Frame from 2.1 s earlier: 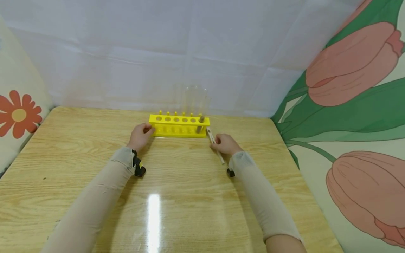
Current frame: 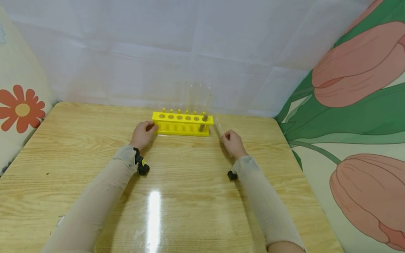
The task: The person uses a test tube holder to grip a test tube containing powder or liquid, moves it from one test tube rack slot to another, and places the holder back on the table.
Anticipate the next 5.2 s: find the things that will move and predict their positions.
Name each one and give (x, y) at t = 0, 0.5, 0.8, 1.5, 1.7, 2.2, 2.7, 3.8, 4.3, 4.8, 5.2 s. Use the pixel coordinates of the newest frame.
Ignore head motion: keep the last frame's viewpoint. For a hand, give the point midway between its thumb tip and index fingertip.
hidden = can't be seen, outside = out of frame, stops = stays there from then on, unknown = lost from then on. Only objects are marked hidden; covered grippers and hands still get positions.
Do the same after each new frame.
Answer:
wooden test tube holder: (222, 134) (225, 129) (227, 128) (229, 124) (229, 122) (231, 118) (233, 114) (230, 106) (228, 104) stops
right hand: (225, 137) (228, 135) (229, 132) (231, 128) (232, 127) (233, 124) (235, 119) (236, 112) (235, 109) (232, 108) (231, 108)

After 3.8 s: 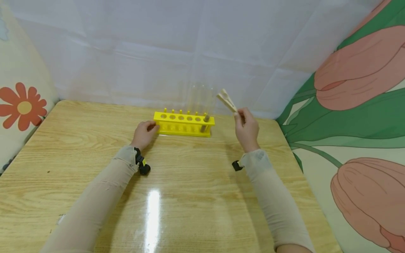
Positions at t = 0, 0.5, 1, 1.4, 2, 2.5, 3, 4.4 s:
wooden test tube holder: (232, 107) (230, 105) (228, 104) (227, 105) (225, 108) (223, 113) (221, 117) (218, 122)
right hand: (237, 113) (237, 110) (234, 109) (233, 109) (230, 112) (229, 117) (226, 121) (223, 127)

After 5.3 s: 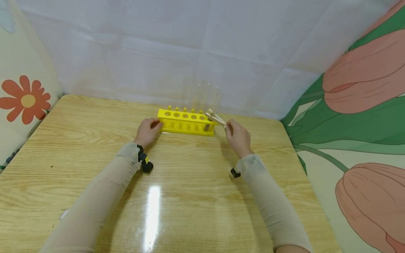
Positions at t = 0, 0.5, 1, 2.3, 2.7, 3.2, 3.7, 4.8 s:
wooden test tube holder: (222, 122) (223, 122) (223, 122) (226, 117) (227, 116) (229, 114) (230, 112) (223, 112)
glass test tube with brown powder: (213, 113) (212, 113) (213, 113) (216, 107) (218, 104) (221, 102) (222, 101) (214, 100)
right hand: (227, 127) (227, 126) (227, 125) (230, 120) (231, 119) (234, 117) (235, 116) (228, 115)

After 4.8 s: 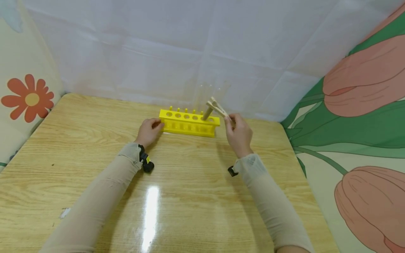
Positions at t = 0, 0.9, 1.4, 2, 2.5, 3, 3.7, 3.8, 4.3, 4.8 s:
wooden test tube holder: (224, 113) (219, 116) (218, 118) (216, 119) (215, 120) stops
glass test tube with brown powder: (215, 101) (212, 104) (211, 104) (210, 108) stops
right hand: (229, 117) (224, 118) (222, 120) (220, 122) (219, 124) (219, 125) stops

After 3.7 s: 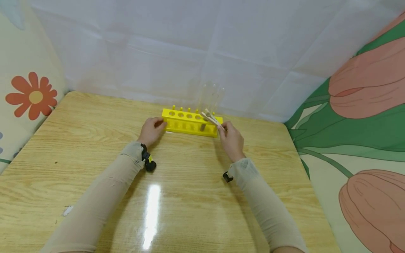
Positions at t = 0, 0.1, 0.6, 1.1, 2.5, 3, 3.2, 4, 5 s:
wooden test tube holder: (216, 122) (216, 122) (217, 122) (216, 123) (219, 119) (219, 117) (220, 116) (222, 113) (224, 109)
right hand: (221, 127) (221, 127) (222, 127) (222, 128) (224, 123) (225, 121) (225, 121) (228, 118) (230, 114)

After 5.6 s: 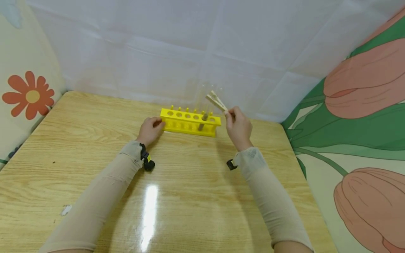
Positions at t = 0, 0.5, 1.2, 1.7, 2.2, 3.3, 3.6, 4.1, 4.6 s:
wooden test tube holder: (223, 107) (223, 105) (226, 103) (229, 106) (229, 109) (218, 122) (215, 126) (216, 133) (218, 136)
right hand: (229, 112) (229, 111) (231, 109) (235, 112) (233, 116) (222, 128) (219, 131) (219, 137) (222, 141)

